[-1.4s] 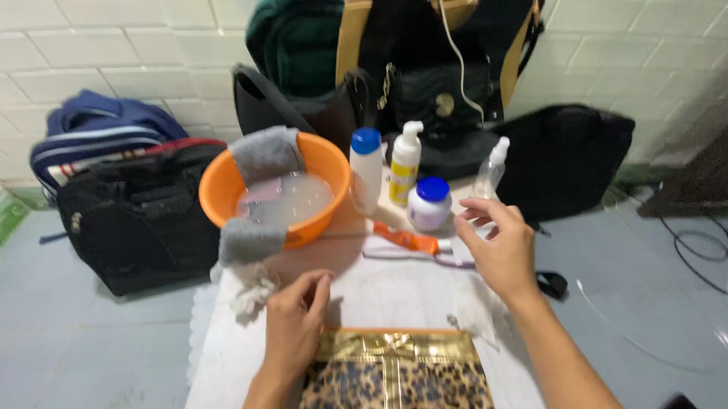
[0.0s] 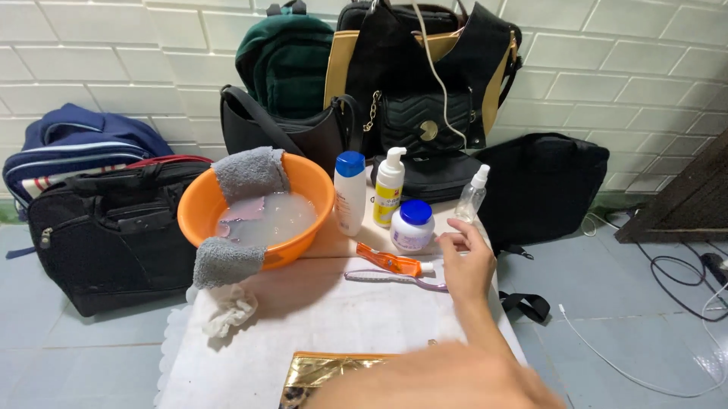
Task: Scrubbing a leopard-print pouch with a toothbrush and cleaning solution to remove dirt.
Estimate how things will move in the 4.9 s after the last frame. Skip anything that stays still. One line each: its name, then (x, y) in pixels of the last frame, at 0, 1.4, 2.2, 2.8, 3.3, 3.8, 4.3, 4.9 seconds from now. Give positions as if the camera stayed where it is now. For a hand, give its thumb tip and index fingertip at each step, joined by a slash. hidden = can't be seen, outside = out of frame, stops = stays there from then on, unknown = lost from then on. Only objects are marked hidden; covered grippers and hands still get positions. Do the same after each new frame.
purple toothbrush: (404, 279) (395, 275) (400, 237) (400, 241) (427, 240) (445, 230) (451, 235) (439, 238)
orange toothpaste tube: (394, 262) (363, 237) (375, 262) (373, 270) (371, 265) (364, 266) (359, 263) (364, 261)
left hand: outside (375, 247)/(377, 227) (377, 268)/(376, 265) (387, 274)/(382, 280) (387, 271)/(385, 272) (379, 271)/(377, 267) (374, 269)/(369, 264) (371, 253)/(373, 265)
right hand: (444, 240)/(447, 223) (398, 294)/(403, 269) (384, 259)/(389, 251) (397, 255)/(394, 266) (420, 232)/(405, 240) (437, 221)/(424, 230) (432, 227)/(429, 233) (416, 236)/(417, 247)

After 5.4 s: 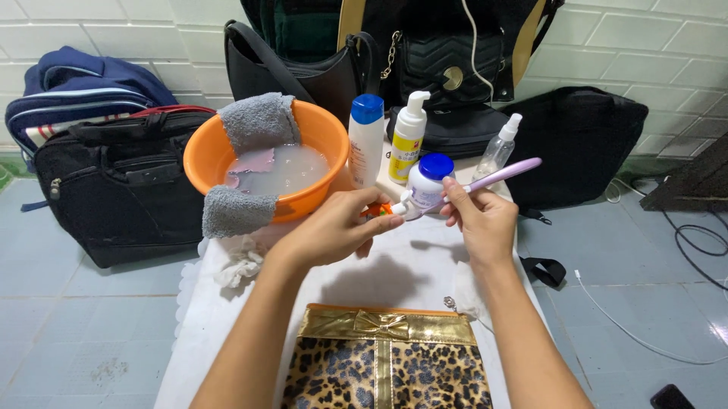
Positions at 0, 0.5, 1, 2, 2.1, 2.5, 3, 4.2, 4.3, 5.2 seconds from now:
leopard-print pouch with gold trim: (384, 365) (385, 370) (380, 319) (378, 297) stops
purple toothbrush: (472, 186) (406, 286) (409, 230) (431, 208) (431, 208) (429, 208) (431, 210) (430, 211) (441, 204) (433, 223)
orange toothpaste tube: (378, 210) (307, 263) (323, 260) (368, 272) (369, 273) (366, 277) (370, 271) (364, 239) (366, 234) (392, 234)
left hand: (397, 223)/(392, 218) (327, 276)/(332, 267) (346, 275)/(348, 265) (385, 280)/(375, 283) (387, 277)/(375, 279) (386, 274)/(377, 276) (383, 274)/(372, 280) (377, 239)/(376, 245) (383, 240)/(381, 237) (409, 248)/(408, 235)
right hand: (447, 180)/(444, 197) (402, 336)/(421, 300) (397, 261)/(407, 253) (412, 224)/(422, 223) (412, 223)/(422, 223) (413, 225)/(421, 224) (416, 227)/(422, 225) (401, 222)/(418, 226) (406, 200)/(414, 221) (422, 206)/(420, 235)

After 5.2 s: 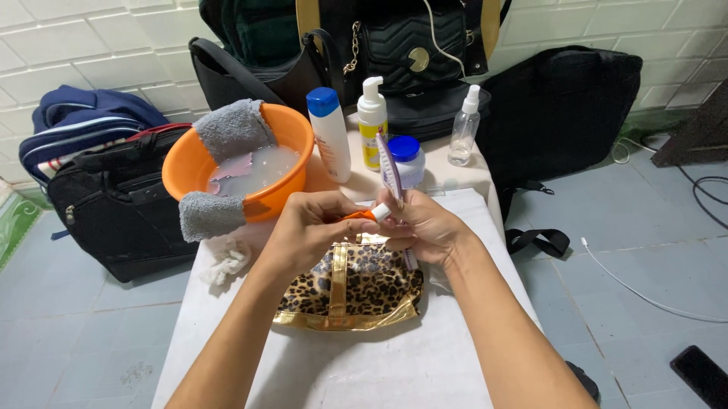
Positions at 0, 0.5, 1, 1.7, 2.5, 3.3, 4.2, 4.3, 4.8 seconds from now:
leopard-print pouch with gold trim: (342, 282) (342, 282) (342, 282) (342, 282) (321, 287) (340, 280) stops
purple toothbrush: (397, 200) (457, 170) (436, 171) (410, 184) (377, 233) (408, 249) (413, 256) (412, 251) (390, 243)
orange toothpaste tube: (361, 216) (354, 191) (365, 196) (352, 200) (333, 205) stops
left hand: (373, 226)/(372, 215) (359, 195)/(365, 185) (366, 200)/(365, 195) (354, 200)/(361, 205) (323, 227)/(323, 216) (324, 248)/(325, 233) stops
right hand: (383, 185)/(388, 214) (452, 141)/(433, 166) (435, 157)/(418, 164) (400, 186)/(393, 186) (377, 240)/(363, 228) (434, 263)/(401, 255) (436, 267)/(409, 262) (435, 266)/(406, 258) (404, 255)/(389, 250)

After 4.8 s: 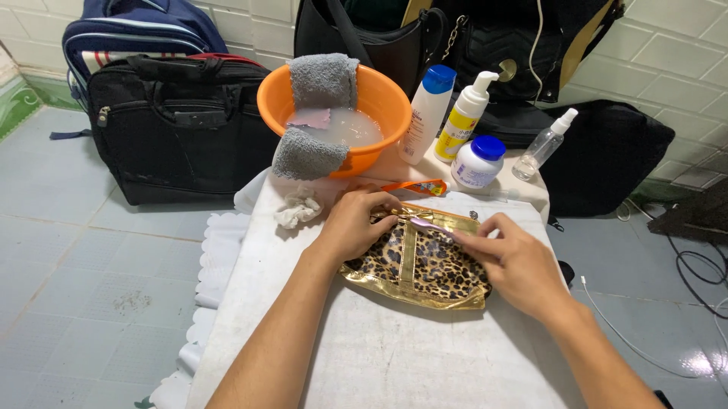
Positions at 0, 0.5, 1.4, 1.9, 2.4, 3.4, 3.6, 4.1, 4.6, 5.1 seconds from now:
leopard-print pouch with gold trim: (411, 257) (413, 257) (417, 263) (425, 290) (427, 288) (428, 284) stops
purple toothbrush: (461, 236) (464, 252) (510, 248) (481, 267) (476, 264) (450, 290) (485, 262) (479, 303) (470, 299) (471, 255)
left hand: (395, 219)/(399, 208) (389, 215)/(399, 207) (407, 235)/(392, 217) (409, 256)/(392, 242) stops
right hand: (474, 251)/(456, 242) (474, 265)/(460, 259) (540, 284)/(513, 250) (494, 289)/(488, 269) (484, 287)/(485, 271) (465, 332)/(462, 301) (495, 288)/(499, 273) (495, 337)/(491, 326) (487, 343)/(480, 316) (476, 285)/(483, 261)

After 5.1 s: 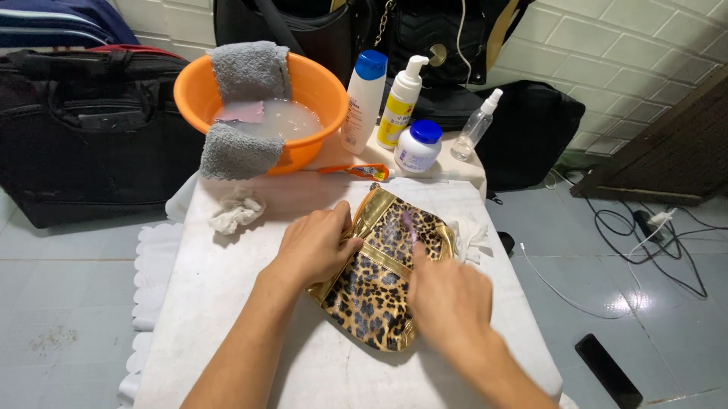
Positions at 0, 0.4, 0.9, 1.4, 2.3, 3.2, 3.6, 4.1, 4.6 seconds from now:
leopard-print pouch with gold trim: (381, 267) (383, 269) (385, 265) (387, 267) (386, 264) (389, 263) (386, 259) (390, 262) (404, 271)
purple toothbrush: (413, 236) (406, 233) (386, 257) (379, 244) (406, 222) (389, 245) (409, 212) (405, 261) (404, 218)
left hand: (358, 242)/(340, 234) (358, 244)/(340, 236) (359, 243)/(339, 236) (359, 242)/(336, 230) (359, 243)/(344, 233) (362, 243)/(351, 200) (361, 245)/(357, 201) (361, 243)/(360, 216) (372, 261)/(359, 240)
right hand: (420, 265)/(424, 241) (412, 259)/(420, 244) (401, 294)/(397, 264) (395, 280)/(390, 252) (416, 252)/(411, 230) (403, 272)/(399, 256) (416, 239)/(421, 217) (415, 304)/(419, 265) (411, 248)/(407, 235)

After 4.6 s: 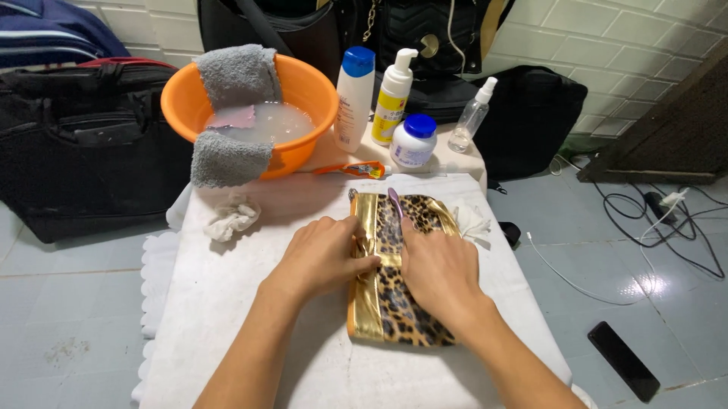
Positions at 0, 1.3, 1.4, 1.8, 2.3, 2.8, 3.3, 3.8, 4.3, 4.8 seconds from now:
leopard-print pouch with gold trim: (404, 268) (415, 308) (416, 306) (424, 298) (408, 289) (416, 290) stops
purple toothbrush: (402, 215) (433, 212) (428, 217) (457, 182) (459, 195) (458, 203) (401, 225) (392, 241) (387, 272) (406, 287)
left hand: (370, 260)/(357, 239) (367, 236)/(354, 231) (368, 234)/(356, 232) (367, 225)/(357, 229) (361, 210)/(353, 214) (360, 217)/(350, 227) (359, 226)/(347, 233) stops
right hand: (410, 245)/(406, 232) (426, 244)/(434, 218) (423, 243)/(425, 217) (433, 218)/(434, 206) (435, 214)/(433, 213) (443, 209)/(448, 202) (415, 276)/(416, 221) (418, 285)/(409, 236) (416, 322)/(403, 265) (445, 347)/(424, 282)

